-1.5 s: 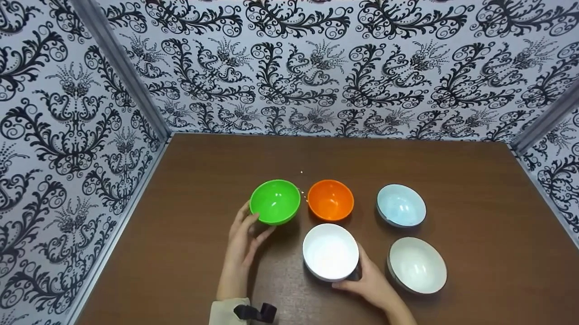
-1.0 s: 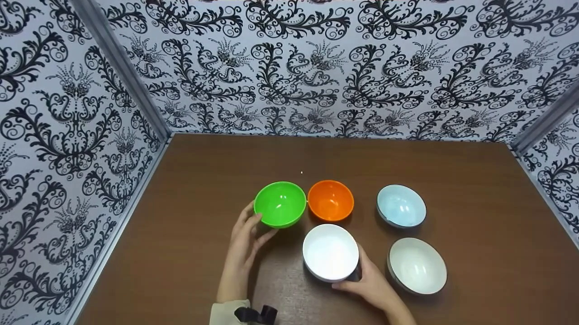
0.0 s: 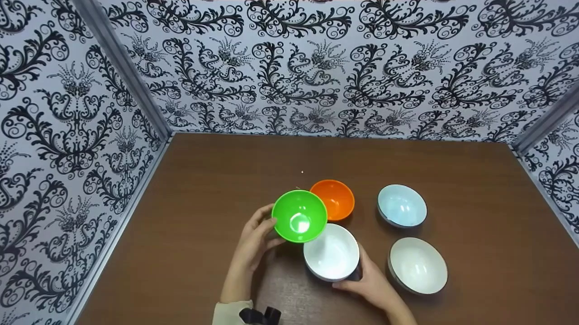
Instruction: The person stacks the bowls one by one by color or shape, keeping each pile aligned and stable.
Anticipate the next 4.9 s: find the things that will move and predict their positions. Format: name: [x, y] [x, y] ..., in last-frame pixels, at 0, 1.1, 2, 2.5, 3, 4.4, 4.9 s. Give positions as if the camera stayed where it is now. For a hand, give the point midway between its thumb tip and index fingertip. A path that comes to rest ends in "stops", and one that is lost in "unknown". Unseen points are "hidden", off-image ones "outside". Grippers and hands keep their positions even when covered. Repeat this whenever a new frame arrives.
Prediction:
green plastic bowl: [299, 216] [318, 229] [328, 247] [330, 248] stops
left hand: [279, 215] [297, 219] [315, 227] stops

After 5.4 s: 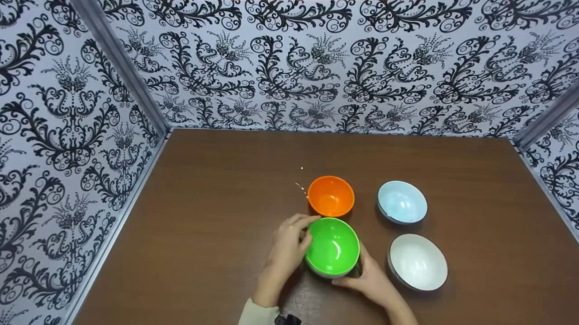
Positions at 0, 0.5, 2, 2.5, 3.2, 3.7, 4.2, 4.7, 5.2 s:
left hand: [316, 225] [315, 226] [308, 226] [306, 224] [307, 217] [307, 208] [309, 204] [312, 204] [315, 202]

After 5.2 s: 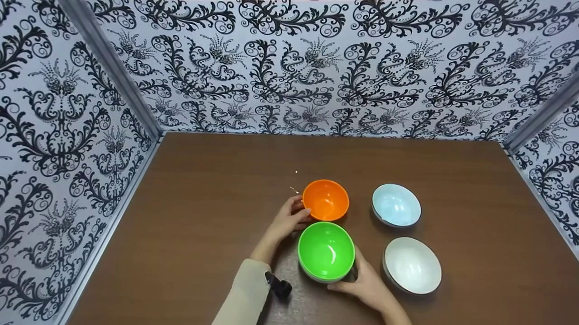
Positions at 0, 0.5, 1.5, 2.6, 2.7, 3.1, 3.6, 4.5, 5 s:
orange plastic bowl: [326, 200] [325, 201] [314, 200] [301, 193] [302, 194] [303, 197] [309, 209] [319, 228] [318, 240]
left hand: [310, 206] [310, 206] [299, 206] [283, 201] [283, 202] [284, 204] [288, 209] [301, 212] [307, 217]

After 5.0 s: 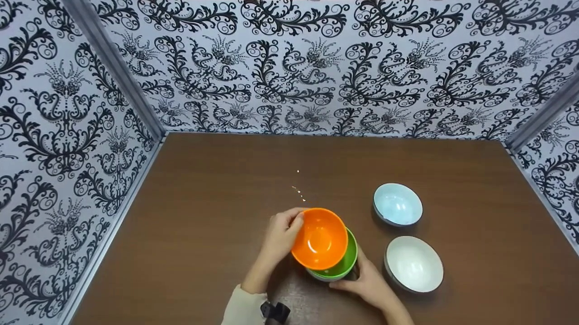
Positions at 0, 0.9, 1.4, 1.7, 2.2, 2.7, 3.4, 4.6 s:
orange plastic bowl: [319, 238] [327, 244] stops
left hand: [309, 216] [321, 219] [325, 218] [326, 219] [326, 220] [325, 219] stops

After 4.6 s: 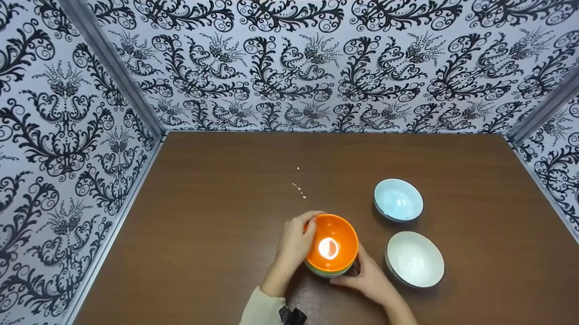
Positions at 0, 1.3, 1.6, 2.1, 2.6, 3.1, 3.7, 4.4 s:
left hand: [322, 219] [316, 217] [310, 221] [306, 228] [304, 233] [304, 236] stops

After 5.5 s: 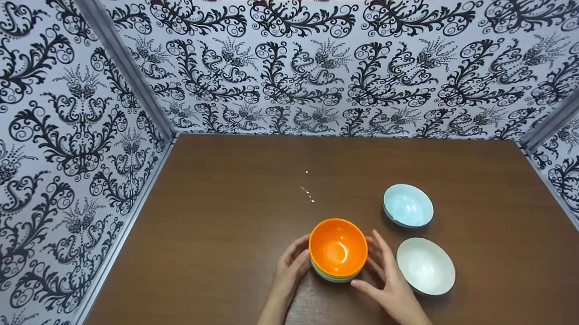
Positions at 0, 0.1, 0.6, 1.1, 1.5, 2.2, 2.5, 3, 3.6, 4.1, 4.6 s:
right hand: [364, 256] [366, 256] [402, 253] [464, 257] [473, 263] [460, 265] [453, 266] [450, 267] [447, 268] [450, 274] [449, 276]

